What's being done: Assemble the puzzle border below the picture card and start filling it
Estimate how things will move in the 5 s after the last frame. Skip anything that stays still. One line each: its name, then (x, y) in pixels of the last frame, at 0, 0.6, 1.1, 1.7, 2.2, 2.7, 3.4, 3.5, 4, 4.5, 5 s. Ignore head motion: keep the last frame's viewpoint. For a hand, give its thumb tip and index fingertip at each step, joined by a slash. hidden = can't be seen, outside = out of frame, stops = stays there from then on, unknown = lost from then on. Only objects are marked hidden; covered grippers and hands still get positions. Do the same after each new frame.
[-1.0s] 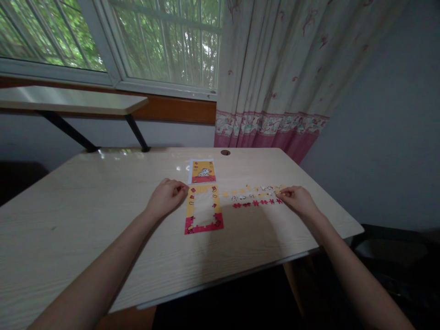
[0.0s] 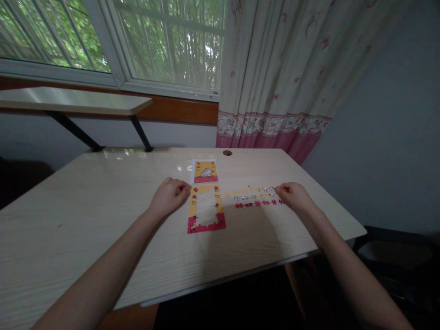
right hand: (278, 190)/(277, 192) (250, 188)/(252, 187) (265, 194)/(263, 195) (267, 197)/(266, 197) (270, 189)/(270, 190) (291, 187)/(292, 187) (287, 192)/(288, 192) (286, 193)/(287, 193) (286, 194)/(287, 193) (288, 190)/(288, 191) (280, 196)/(278, 193)

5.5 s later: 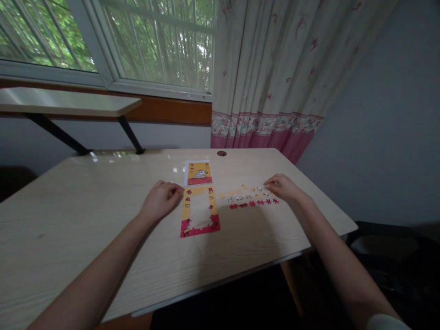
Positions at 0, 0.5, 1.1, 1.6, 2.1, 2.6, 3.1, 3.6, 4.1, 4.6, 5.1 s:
right hand: (266, 186)/(264, 187) (245, 184)/(244, 183) (274, 175)/(274, 176) (278, 185)/(278, 184) (282, 184)/(282, 184) (284, 183)/(285, 184) (275, 184)/(275, 183) (282, 184)/(281, 185) (274, 185)/(273, 186) (285, 182)/(285, 184) (283, 183)/(283, 184)

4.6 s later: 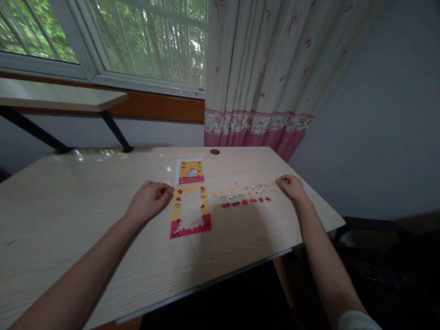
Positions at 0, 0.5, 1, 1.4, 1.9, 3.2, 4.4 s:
yellow puzzle piece: hidden hidden hidden (273, 188) (273, 188) (273, 188) (224, 182)
right hand: (278, 181)/(278, 182) (276, 181)/(276, 183) (275, 183)/(275, 183) (274, 184)/(274, 184) (275, 185)/(278, 185) (274, 189)/(275, 188) (226, 183)/(226, 181)

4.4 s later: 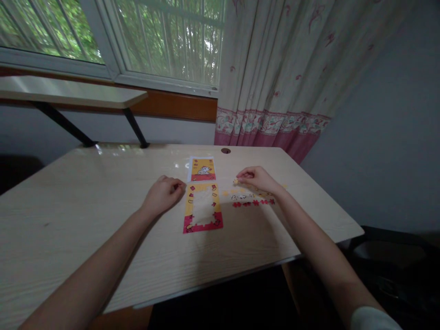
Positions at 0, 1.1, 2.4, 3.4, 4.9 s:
yellow puzzle piece: (236, 182) (206, 185) (235, 183) stops
right hand: (238, 182)/(237, 180) (209, 187)/(208, 185) (270, 177)/(269, 177) (284, 184)/(286, 184) (276, 191)/(279, 190)

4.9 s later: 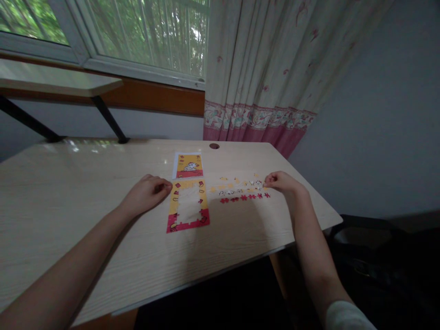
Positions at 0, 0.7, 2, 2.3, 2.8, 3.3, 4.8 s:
right hand: (264, 186)/(267, 185) (264, 187)/(267, 187) (261, 179)/(263, 180) (262, 179)/(263, 180) (263, 177)/(264, 179) (267, 173)/(265, 175) (216, 193)/(213, 190)

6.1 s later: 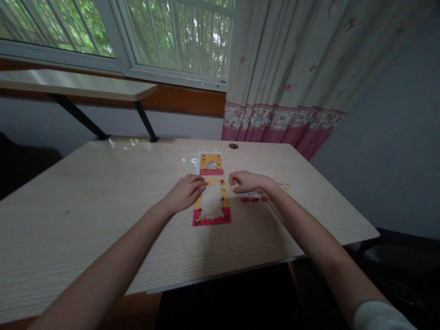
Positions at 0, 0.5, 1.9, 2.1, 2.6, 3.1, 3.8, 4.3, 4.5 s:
yellow puzzle edge piece: (231, 186) (216, 181) stops
left hand: (203, 187)/(208, 185) (203, 187)/(208, 185) (204, 189)/(208, 186) (204, 189)/(208, 186) (208, 190)/(211, 185) (198, 185)/(199, 181) (197, 200)/(199, 181) (196, 199)/(199, 180) (196, 195)/(197, 179)
right hand: (237, 191)/(231, 188) (217, 183)/(216, 182) (217, 184)/(216, 185) (218, 183)/(218, 184) (217, 187)/(216, 187) (223, 180)/(222, 180) (225, 203)/(221, 181) (230, 193)/(226, 179) (254, 178)/(252, 177)

